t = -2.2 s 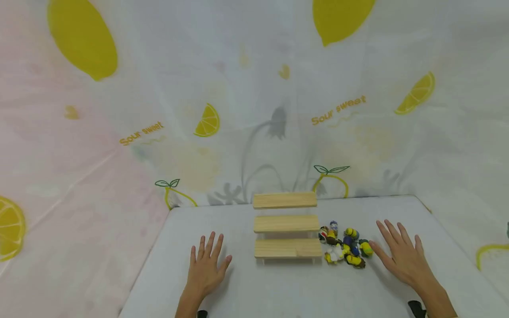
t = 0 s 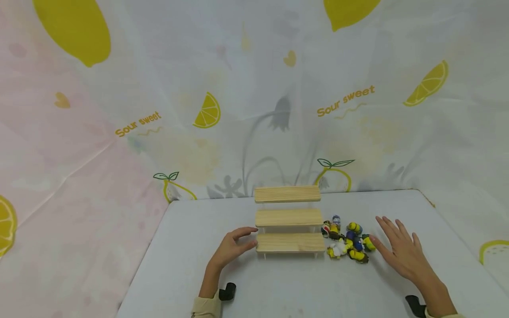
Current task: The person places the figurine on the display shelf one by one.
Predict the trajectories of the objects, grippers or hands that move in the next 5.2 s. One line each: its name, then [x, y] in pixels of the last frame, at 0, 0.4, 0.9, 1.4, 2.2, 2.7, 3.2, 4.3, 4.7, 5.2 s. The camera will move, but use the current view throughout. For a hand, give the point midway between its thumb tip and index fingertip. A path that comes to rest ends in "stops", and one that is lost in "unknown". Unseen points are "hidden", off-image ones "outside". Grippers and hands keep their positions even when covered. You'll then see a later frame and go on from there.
yellow and green figurine: [368, 243] [368, 243] [368, 243] [368, 243] [368, 243] [368, 242] [368, 240] [370, 241] [374, 237] [363, 232]
right hand: [370, 228] [372, 229] [370, 237] [367, 247] [366, 249] [366, 250] [368, 248] [368, 244] [371, 240] [359, 235]

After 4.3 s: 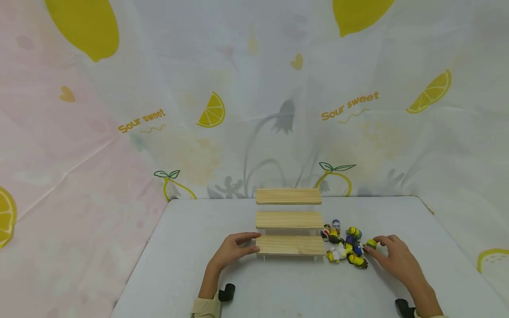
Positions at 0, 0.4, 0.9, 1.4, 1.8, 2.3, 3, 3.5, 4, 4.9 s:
yellow and green figurine: [370, 246] [374, 241] [363, 236] [340, 227] [321, 227] [297, 229] [272, 232] [266, 238] stops
right hand: [368, 248] [371, 244] [359, 239] [337, 229] [316, 229] [291, 232] [266, 234] [259, 239] stops

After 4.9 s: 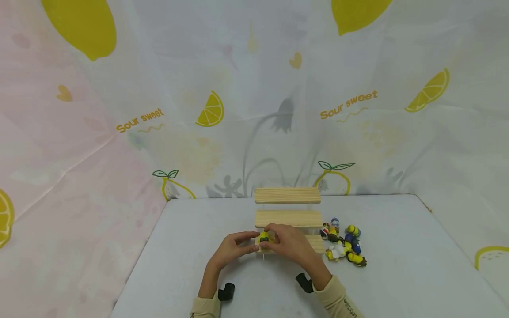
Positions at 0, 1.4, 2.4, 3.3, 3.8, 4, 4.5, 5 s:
right hand: [258, 240] [257, 242] [257, 244] [272, 242] [295, 244] [305, 247] [322, 250] [327, 258]

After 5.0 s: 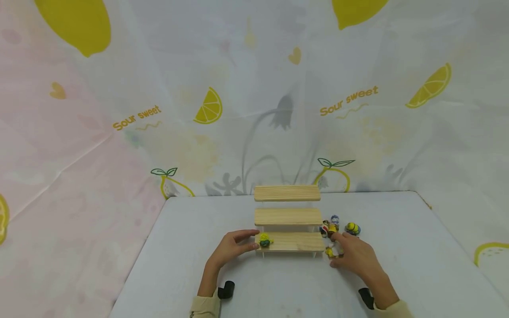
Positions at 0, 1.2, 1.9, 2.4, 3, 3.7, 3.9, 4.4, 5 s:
white and yellow Pikachu figurine: [332, 252] [339, 242] [334, 257] [334, 257] [333, 254] [336, 255] [333, 255] [337, 253] [341, 251]
right hand: [327, 256] [333, 243] [336, 256] [332, 247] [335, 249] [331, 250] [327, 252] [329, 258] [332, 256]

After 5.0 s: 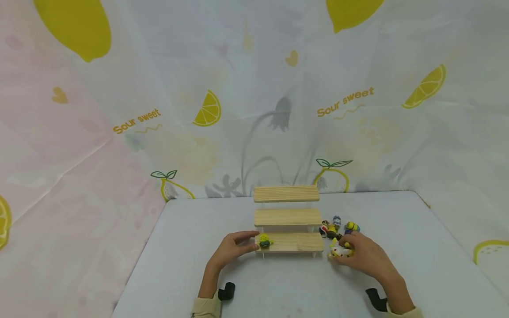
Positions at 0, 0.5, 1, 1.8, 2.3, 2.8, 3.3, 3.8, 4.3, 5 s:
white and yellow Pikachu figurine: [340, 251] [339, 242] [318, 237] [295, 237] [290, 237] stops
right hand: [332, 256] [331, 247] [313, 242] [290, 242] [283, 241] [282, 241] [290, 240] [313, 239] [330, 241] [346, 258]

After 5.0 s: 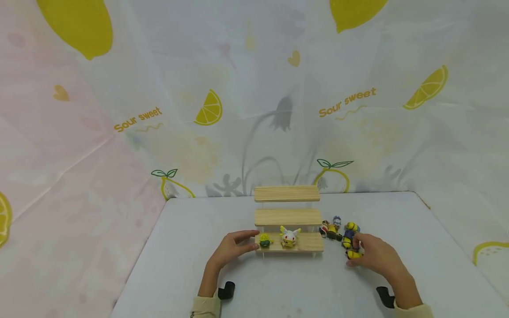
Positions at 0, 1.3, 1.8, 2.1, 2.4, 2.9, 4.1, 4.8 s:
yellow and dark brown figurine: [354, 254] [350, 245] [349, 246] [348, 242] [348, 237] [335, 230] [313, 235] [313, 237]
right hand: [347, 258] [347, 252] [349, 249] [349, 242] [347, 236] [335, 228] [311, 232] [309, 234]

